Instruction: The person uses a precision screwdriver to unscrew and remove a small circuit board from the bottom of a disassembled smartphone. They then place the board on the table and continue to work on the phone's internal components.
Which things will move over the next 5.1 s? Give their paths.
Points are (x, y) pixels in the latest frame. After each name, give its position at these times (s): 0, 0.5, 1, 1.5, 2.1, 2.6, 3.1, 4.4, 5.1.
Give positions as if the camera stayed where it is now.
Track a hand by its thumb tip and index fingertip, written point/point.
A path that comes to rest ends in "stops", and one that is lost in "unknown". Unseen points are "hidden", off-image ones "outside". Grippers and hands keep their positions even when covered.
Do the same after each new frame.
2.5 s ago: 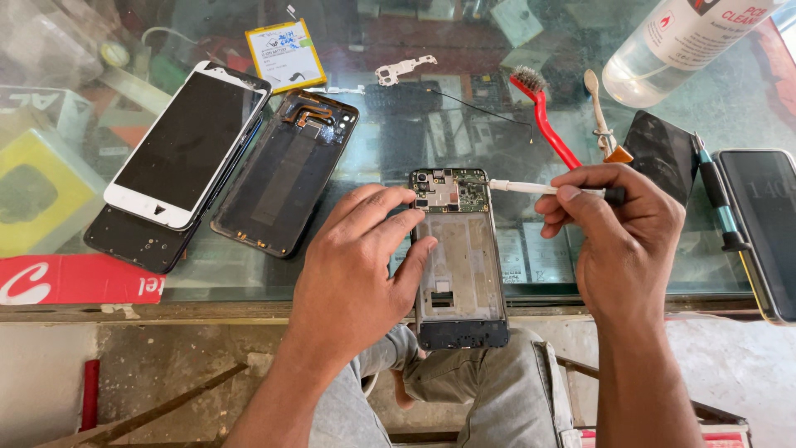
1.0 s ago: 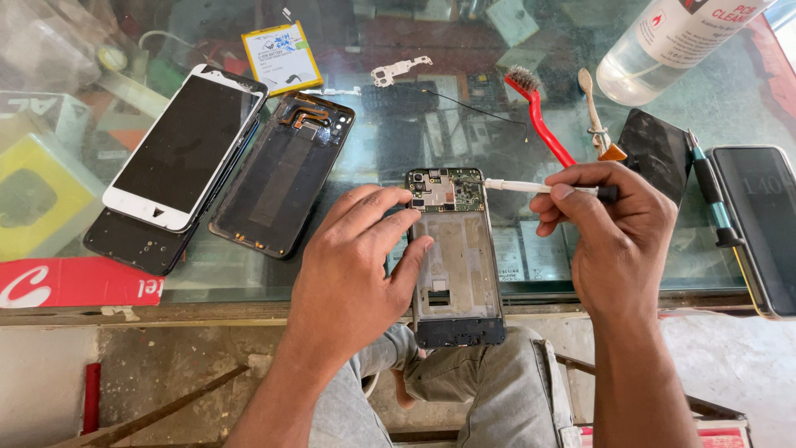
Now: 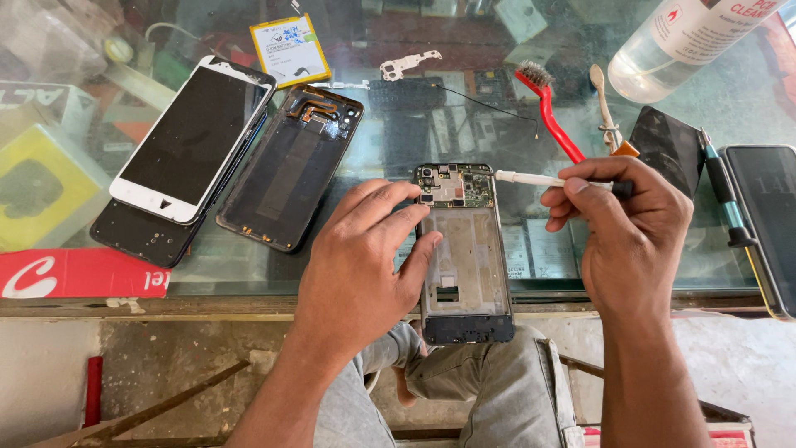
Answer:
white precision screwdriver with black cap: (556, 182) (557, 182) (557, 181) (558, 182) (558, 182) (554, 184) (555, 186) (555, 187) (607, 160)
left hand: (430, 236)/(422, 211) (431, 235)/(423, 211) (431, 235)/(423, 210) (432, 234)/(424, 209) (433, 235)/(424, 210) (431, 235)/(423, 210) (432, 234)/(423, 209) (445, 223)/(455, 166) (446, 220)/(457, 167)
right hand: (579, 178)/(567, 174) (579, 178)/(568, 174) (580, 178)/(568, 174) (581, 177)/(569, 174) (581, 179)/(569, 176) (573, 185)/(564, 179) (573, 190)/(565, 183) (572, 191)/(562, 181) (617, 166)/(626, 164)

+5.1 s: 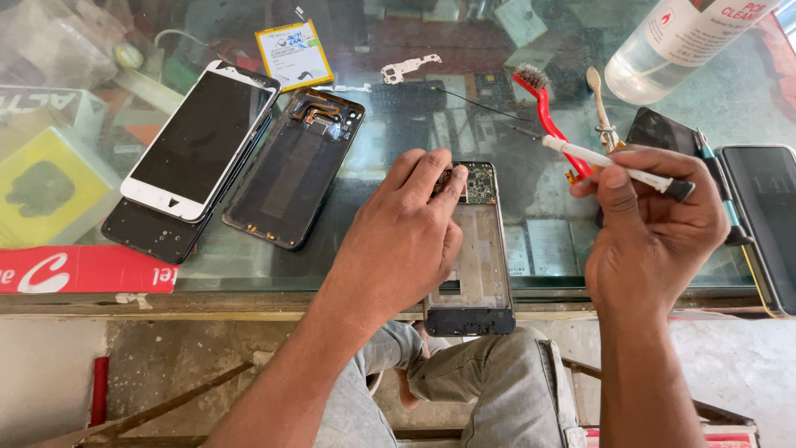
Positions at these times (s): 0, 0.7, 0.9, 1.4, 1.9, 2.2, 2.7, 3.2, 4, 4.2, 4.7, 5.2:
white precision screwdriver with black cap: (602, 161) (564, 117) (550, 117) (534, 120) (529, 123) (528, 123) (529, 124) (524, 128) (498, 117) (492, 118) (499, 106) (509, 107)
left hand: (445, 220)/(456, 168) (417, 216)/(411, 191) (420, 225)/(411, 198) stops
right hand: (611, 165)/(621, 164) (564, 117)/(640, 87) (547, 121)/(620, 89) (532, 121)/(596, 90) (526, 121)/(586, 92) (525, 122)/(584, 93) (527, 123)/(586, 95) (517, 129)/(583, 93) (479, 127)/(547, 71) (473, 136)/(538, 80) (477, 130)/(552, 60) (486, 133)/(560, 69)

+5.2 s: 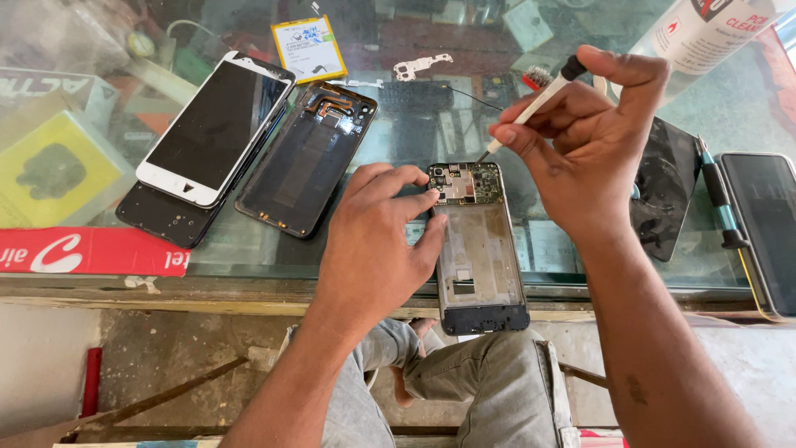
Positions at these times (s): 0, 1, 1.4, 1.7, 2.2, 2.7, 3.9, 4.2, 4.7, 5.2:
white precision screwdriver with black cap: (530, 109) (509, 113) (509, 114) (511, 111) (508, 119) (512, 114) (517, 121) (511, 121) (510, 120) (518, 129)
right hand: (504, 134)/(582, 74) (492, 130)/(556, 63) (489, 134)/(553, 73) (492, 138)/(556, 77) (489, 139)/(550, 83) (477, 135)/(557, 74) (497, 140)/(561, 98) (489, 135)/(557, 89) (480, 129)/(555, 84) (492, 138)/(565, 103)

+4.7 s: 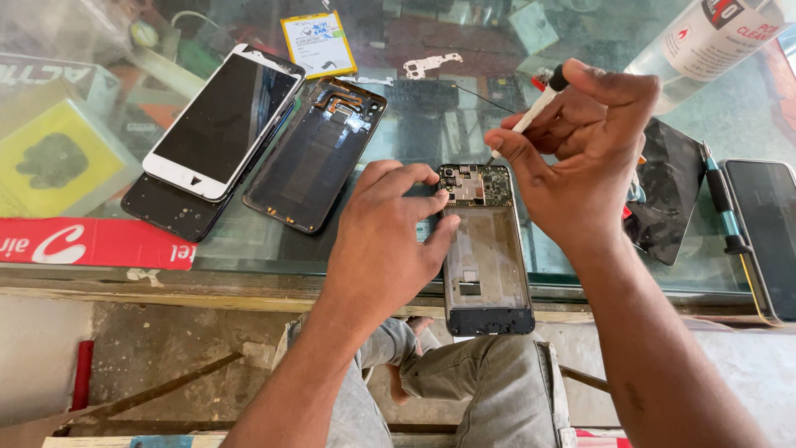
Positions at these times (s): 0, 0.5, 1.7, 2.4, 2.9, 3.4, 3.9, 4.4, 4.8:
white precision screwdriver with black cap: (526, 118) (533, 127) (523, 114) (518, 111) (521, 127) (532, 132) (537, 129) (642, 258) (627, 273)
opened smartphone chassis with circuit board: (484, 249) (486, 257) (483, 258) (476, 259) (478, 259) (479, 259) (485, 259) (502, 280) (503, 263)
left hand: (452, 221)/(443, 199) (454, 225)/(444, 202) (454, 224)/(442, 203) (454, 222)/(458, 198) (461, 229)/(456, 202) (463, 229)/(456, 202) (465, 230)/(456, 202) (464, 232)/(460, 193) (460, 232)/(451, 170)
right hand: (494, 127)/(574, 83) (506, 136)/(584, 102) (510, 119)/(566, 73) (515, 119)/(520, 42) (511, 125)/(533, 82) (522, 127)/(554, 92) (533, 131)/(560, 92) (653, 241)/(716, 240) (642, 258)/(689, 275)

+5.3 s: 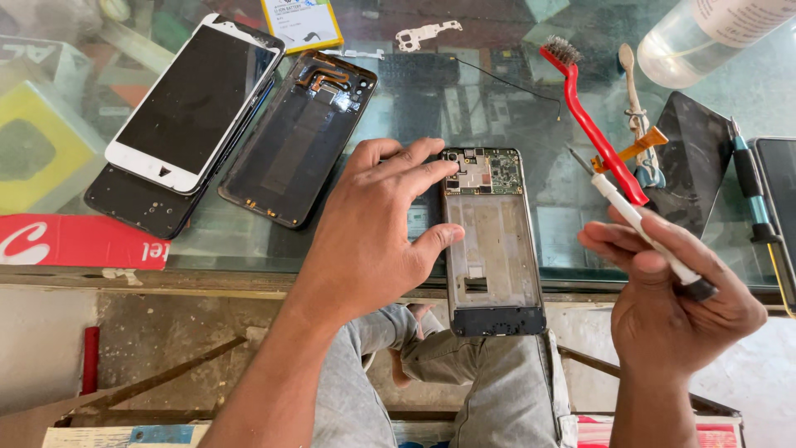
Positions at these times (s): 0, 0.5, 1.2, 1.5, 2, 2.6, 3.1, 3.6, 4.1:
white precision screwdriver with black cap: (639, 224) (579, 238) (578, 245) (590, 238) (568, 243) (580, 238) (581, 237) (583, 226) (649, 236)
left hand: (455, 233)/(448, 167) (453, 230)/(443, 172) (488, 401)/(462, 357) (528, 393)/(505, 345) (563, 367)/(537, 323) (554, 356)/(531, 315) (544, 363)/(524, 322) (513, 369)/(494, 329) (469, 335)/(465, 309)
right hand: (649, 245)/(641, 228) (525, 342)/(559, 262) (515, 337)/(557, 274) (520, 325)/(568, 268) (508, 334)/(553, 281) (513, 323)/(561, 267) (508, 319)/(558, 266) (506, 305)/(558, 255) (664, 276)/(645, 242)

